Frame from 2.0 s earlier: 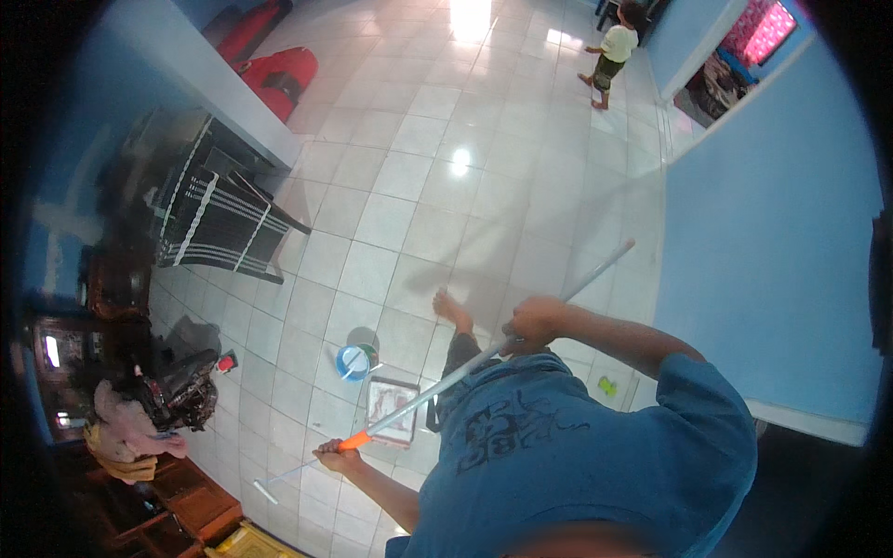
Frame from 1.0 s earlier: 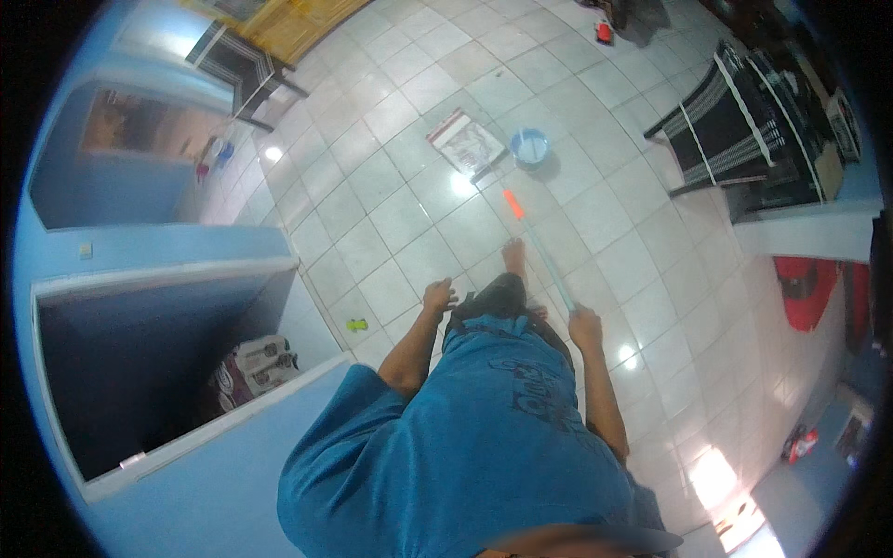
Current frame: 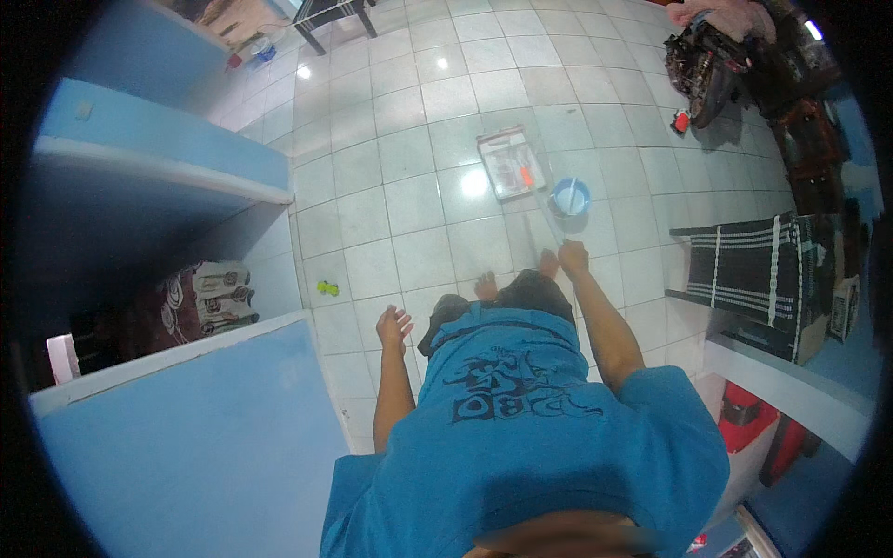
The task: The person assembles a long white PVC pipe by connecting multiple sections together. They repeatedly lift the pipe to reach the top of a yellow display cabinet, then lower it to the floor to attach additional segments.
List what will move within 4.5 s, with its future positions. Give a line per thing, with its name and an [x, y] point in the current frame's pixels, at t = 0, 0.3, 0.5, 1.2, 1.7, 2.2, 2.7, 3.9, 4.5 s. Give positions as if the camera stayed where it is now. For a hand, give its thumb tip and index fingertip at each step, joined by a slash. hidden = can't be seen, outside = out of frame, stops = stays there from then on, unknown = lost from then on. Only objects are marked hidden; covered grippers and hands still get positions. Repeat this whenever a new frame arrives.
long-handled paint roller with orange grip: [540, 204] [546, 206] [551, 215] [545, 217] [556, 240] [560, 253] [558, 241] [564, 265] [552, 234]
left hand: [393, 306]/[398, 307] [430, 348]/[426, 352] [444, 354]/[439, 358] [422, 319]/[426, 321] [438, 349]/[433, 352] [423, 307]/[427, 311] [427, 320]/[431, 323] [430, 332]/[430, 336] [417, 308]/[421, 311]
right hand: [564, 250]/[562, 248] [564, 249]/[566, 247] [578, 261]/[578, 259] [569, 260]/[570, 266] [588, 286]/[587, 282] [590, 307]/[589, 298] [584, 288]/[581, 285] [590, 323]/[589, 317] [576, 283]/[575, 282]

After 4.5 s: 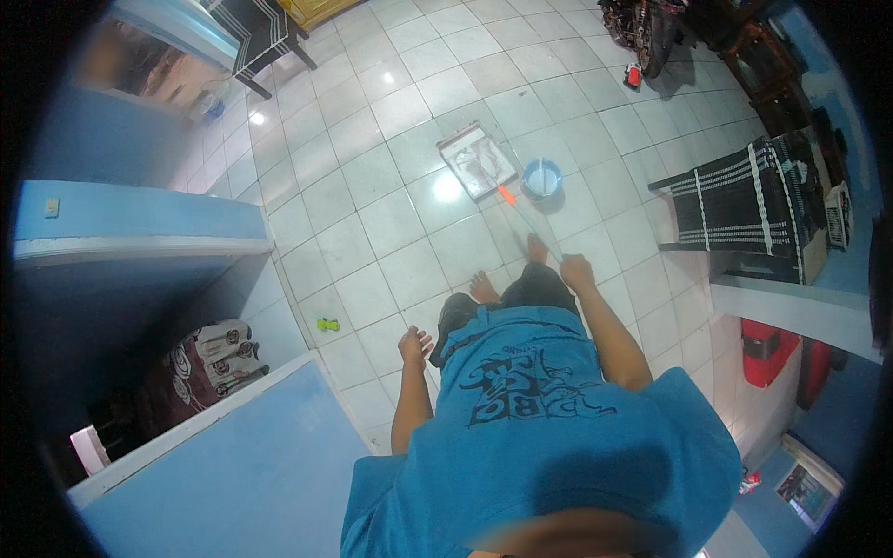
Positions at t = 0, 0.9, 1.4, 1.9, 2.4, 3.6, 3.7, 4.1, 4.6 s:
long-handled paint roller with orange grip: [527, 220] [552, 240] [586, 134] [727, 18] [761, 0] hidden hidden hidden hidden
left hand: [413, 325]/[418, 328] [422, 291]/[426, 295] [459, 272]/[456, 276] [575, 233]/[562, 223] [678, 237]/[664, 224] [653, 45]/[651, 57] [645, 22]/[644, 33] outside outside
right hand: [562, 262]/[561, 262] [589, 322]/[589, 328] [603, 272]/[601, 269] [703, 188]/[698, 166] [774, 150]/[765, 128] outside outside unknown

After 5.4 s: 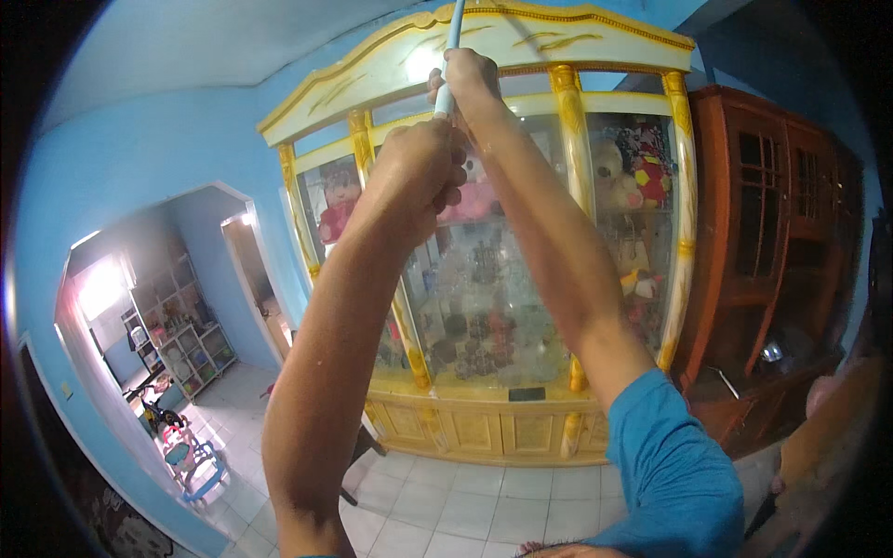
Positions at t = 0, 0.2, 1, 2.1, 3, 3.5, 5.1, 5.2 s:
long-handled paint roller with orange grip: [458, 17] [470, 15] [476, 12] [487, 10] [484, 8] [486, 4] [464, 8] [464, 7]
left hand: [446, 123]/[464, 145] [451, 77]/[471, 98] [462, 31]/[473, 42] [463, 26]/[474, 35] [470, 25]/[483, 32] [473, 15]/[484, 23] [430, 19]/[445, 26] [430, 18]/[444, 25]
right hand: [450, 55]/[437, 65] [457, 42]/[443, 50] [462, 13]/[455, 18] [464, 11]/[457, 14] [464, 6]/[460, 13] outside/[467, 6] [436, 2]/[429, 10] [435, 3]/[428, 10]

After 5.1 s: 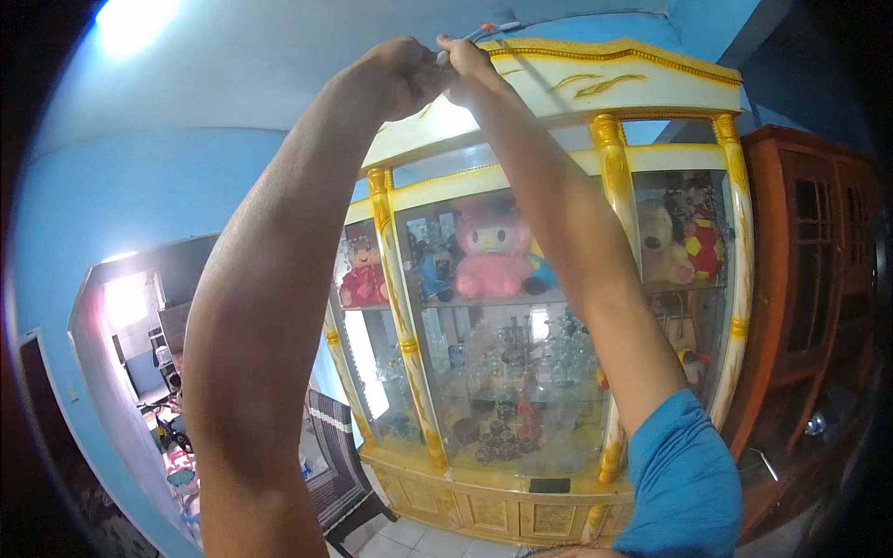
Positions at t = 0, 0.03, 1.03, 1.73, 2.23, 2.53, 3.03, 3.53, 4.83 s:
long-handled paint roller with orange grip: [472, 36] [472, 34] [256, 71] [388, 76] [77, 213] [163, 145] [399, 75] [214, 165] hidden
left hand: [424, 50]/[443, 58] [425, 50]/[443, 57] [203, 142]/[220, 144] [367, 91]/[383, 104] [34, 278]/[65, 271] [105, 170]/[113, 188] [407, 90]/[419, 100] [175, 192]/[189, 216] [429, 80]/[440, 82]
right hand: [441, 32]/[435, 43] [439, 34]/[435, 44] [260, 60]/[254, 82] [398, 50]/[388, 71] [99, 132]/[105, 144] [203, 60]/[193, 86] [405, 67]/[391, 88] [234, 101]/[224, 130] [414, 69]/[406, 82]

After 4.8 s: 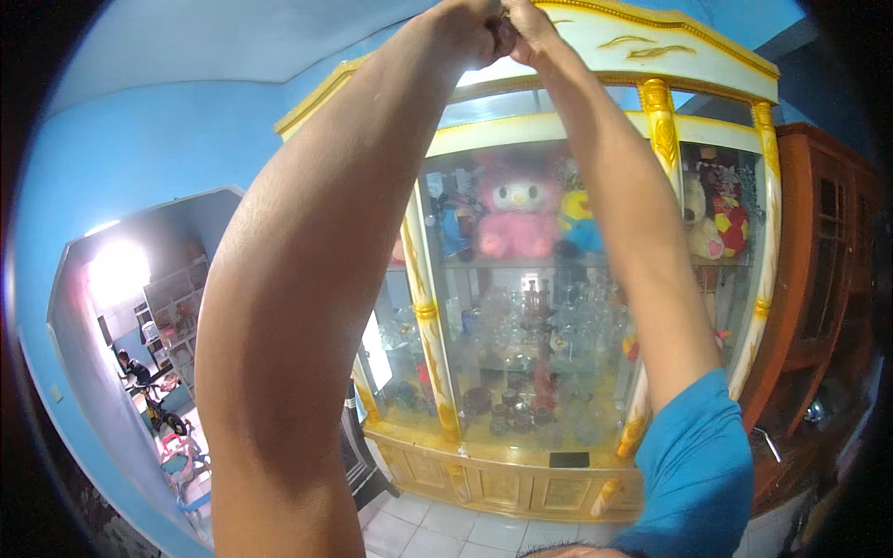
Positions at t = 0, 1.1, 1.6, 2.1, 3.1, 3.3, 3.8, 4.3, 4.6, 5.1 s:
long-handled paint roller with orange grip: hidden [139, 53] [452, 19] [416, 5] outside outside outside [411, 0] [191, 3] hidden
left hand: [502, 9]/[517, 13] [59, 143]/[125, 135] [458, 68]/[464, 85] [495, 25]/[511, 37] [173, 46]/[231, 60] [355, 25]/[377, 28] outside [386, 8]/[403, 16] [108, 123]/[152, 122] unknown
right hand: outside/[473, 7] outside/[181, 20] [443, 31]/[440, 39] [482, 21]/[481, 30] outside outside/[363, 14] outside outside/[401, 4] [205, 9]/[211, 33] [133, 20]/[148, 38]

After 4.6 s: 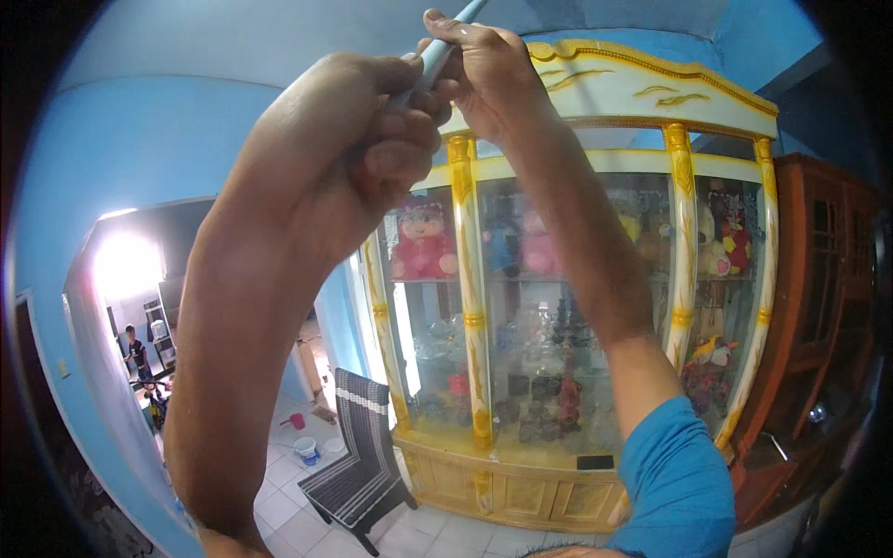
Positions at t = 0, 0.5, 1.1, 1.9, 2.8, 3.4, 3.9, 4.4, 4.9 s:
long-handled paint roller with orange grip: [470, 11] outside [530, 49] [512, 47] [385, 55] [492, 70] [471, 76] [276, 99] hidden
left hand: [408, 59]/[446, 85] [328, 27]/[385, 46] [521, 69]/[532, 73] [488, 57]/[498, 65] [365, 61]/[388, 76] [492, 73]/[502, 81] [467, 82]/[471, 84] [225, 118]/[267, 129] [276, 83]/[289, 84]
right hand: [439, 14]/[428, 34] outside/[383, 7] [512, 50]/[510, 57] [491, 45]/[487, 52] [396, 36]/[390, 47] [489, 52]/[478, 56] [465, 64]/[464, 71] [300, 50]/[289, 68] [321, 56]/[326, 58]

